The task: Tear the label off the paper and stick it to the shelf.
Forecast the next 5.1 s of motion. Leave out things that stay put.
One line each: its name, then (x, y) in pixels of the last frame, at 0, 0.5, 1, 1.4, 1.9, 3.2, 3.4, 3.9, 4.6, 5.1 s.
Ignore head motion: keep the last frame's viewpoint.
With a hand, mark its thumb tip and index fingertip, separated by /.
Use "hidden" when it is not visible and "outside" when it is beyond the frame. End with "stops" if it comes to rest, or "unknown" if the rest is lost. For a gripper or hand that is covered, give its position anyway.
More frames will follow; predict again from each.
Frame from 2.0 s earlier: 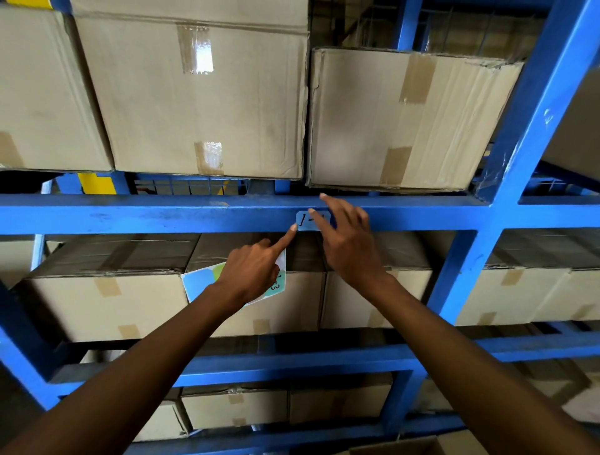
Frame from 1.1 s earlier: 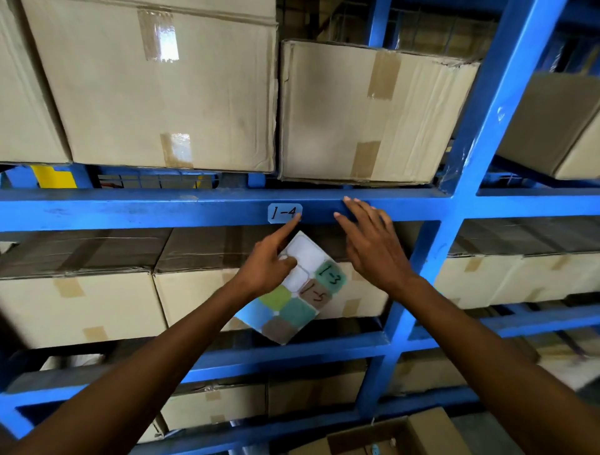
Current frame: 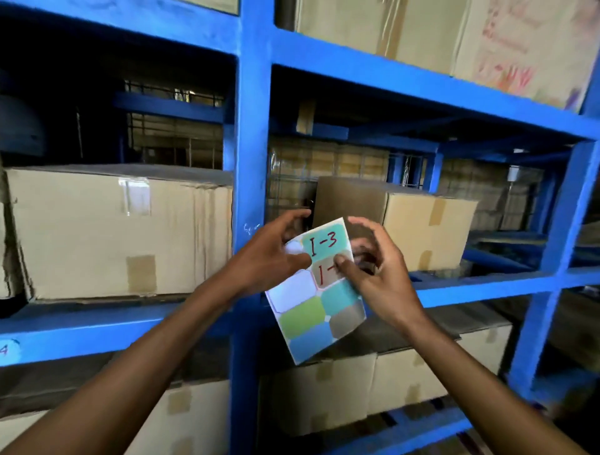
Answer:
sheet of colored sticker labels: (313, 293) (315, 252) (336, 207) (377, 198) (372, 163) (365, 161) stops
teal label marked I-3: (324, 243) (330, 206) (351, 166) (403, 147) (434, 83) (425, 84) stops
brown label marked I-5: (332, 271) (332, 232) (351, 189) (387, 171) (388, 147) (380, 150) stops
left hand: (307, 259)/(315, 210) (314, 217)/(322, 176) (341, 180)/(346, 134) (377, 168)/(376, 148) (399, 109)/(415, 73) (390, 115)/(421, 72) stops
right hand: (339, 257)/(346, 221) (346, 203)/(344, 196) (366, 164)/(366, 165) (410, 148)/(412, 146) (441, 81)/(441, 75) (430, 81)/(429, 76) (430, 81)/(431, 76) (432, 80)/(435, 76) (431, 77)/(437, 60) (434, 82)/(446, 63)

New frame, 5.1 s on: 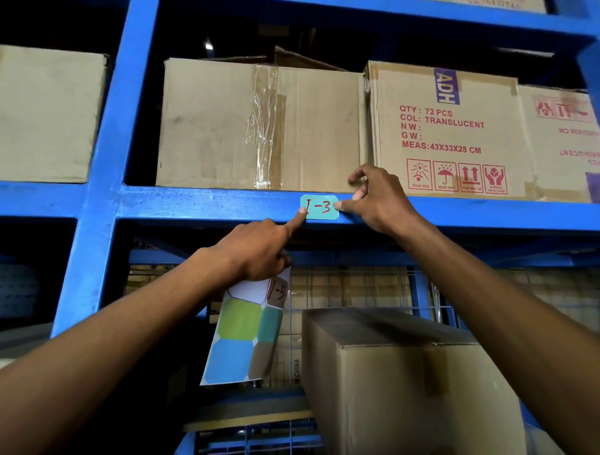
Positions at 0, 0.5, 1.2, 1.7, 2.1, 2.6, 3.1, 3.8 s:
sheet of colored sticker labels: (255, 315) (247, 310) (288, 347) (292, 356) (280, 362) (297, 349) (301, 351) (301, 346)
brown label marked I-5: (277, 292) (271, 286) (305, 310) (311, 318) (307, 329) (317, 308) (310, 315) (317, 310)
left hand: (287, 247)/(308, 198) (291, 247)/(309, 187) (271, 267)/(294, 244) (276, 271)/(300, 249) (279, 283)/(299, 258) (277, 273)/(296, 250) (314, 300)/(305, 310) (321, 274)/(322, 295)
right hand: (334, 205)/(349, 183) (364, 228)/(340, 187) (333, 275)/(323, 262) (315, 330)/(307, 290) (313, 334)/(289, 310) (327, 309)/(328, 288) (328, 313)/(331, 279) (336, 316)/(339, 280)

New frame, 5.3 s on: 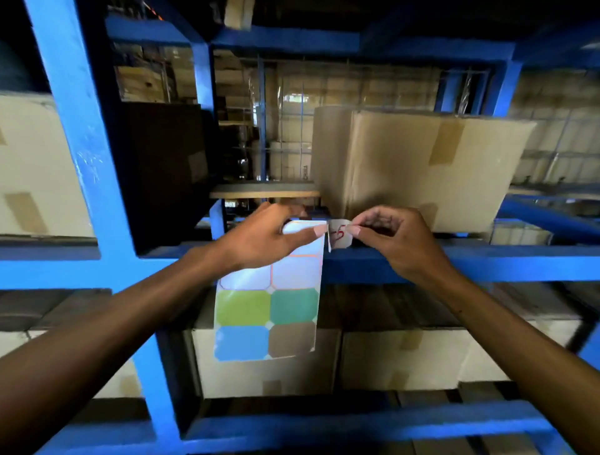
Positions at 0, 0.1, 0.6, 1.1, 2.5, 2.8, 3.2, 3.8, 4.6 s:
sheet of colored sticker labels: (271, 290) (268, 320) (260, 339) (251, 335) (249, 325) (248, 323) (246, 326) (252, 348) (154, 425)
brown label marked I-5: (339, 234) (343, 254) (331, 281) (330, 275) stops
left hand: (325, 226)/(303, 235) (325, 259)/(313, 239) (312, 319)/(326, 276) (305, 311)/(318, 271) (289, 305)/(304, 271) (292, 299)/(310, 266) (296, 306)/(317, 272) (303, 304)/(318, 274) (143, 380)/(165, 365)
right hand: (350, 231)/(349, 228) (352, 248)/(352, 246) (346, 279)/(344, 276) (343, 272)/(345, 271) (344, 269)/(346, 268) (349, 273)/(356, 262) (352, 280)/(361, 255) (328, 295)/(333, 281) (207, 426)/(200, 410)

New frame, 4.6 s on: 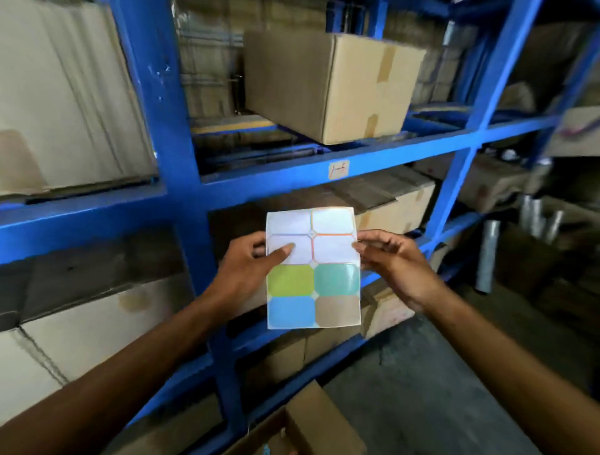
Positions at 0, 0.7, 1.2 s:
sheet of colored sticker labels: (313, 267) outside hidden
left hand: (291, 248)/(293, 239) outside unknown
right hand: (354, 247)/(350, 239) outside unknown

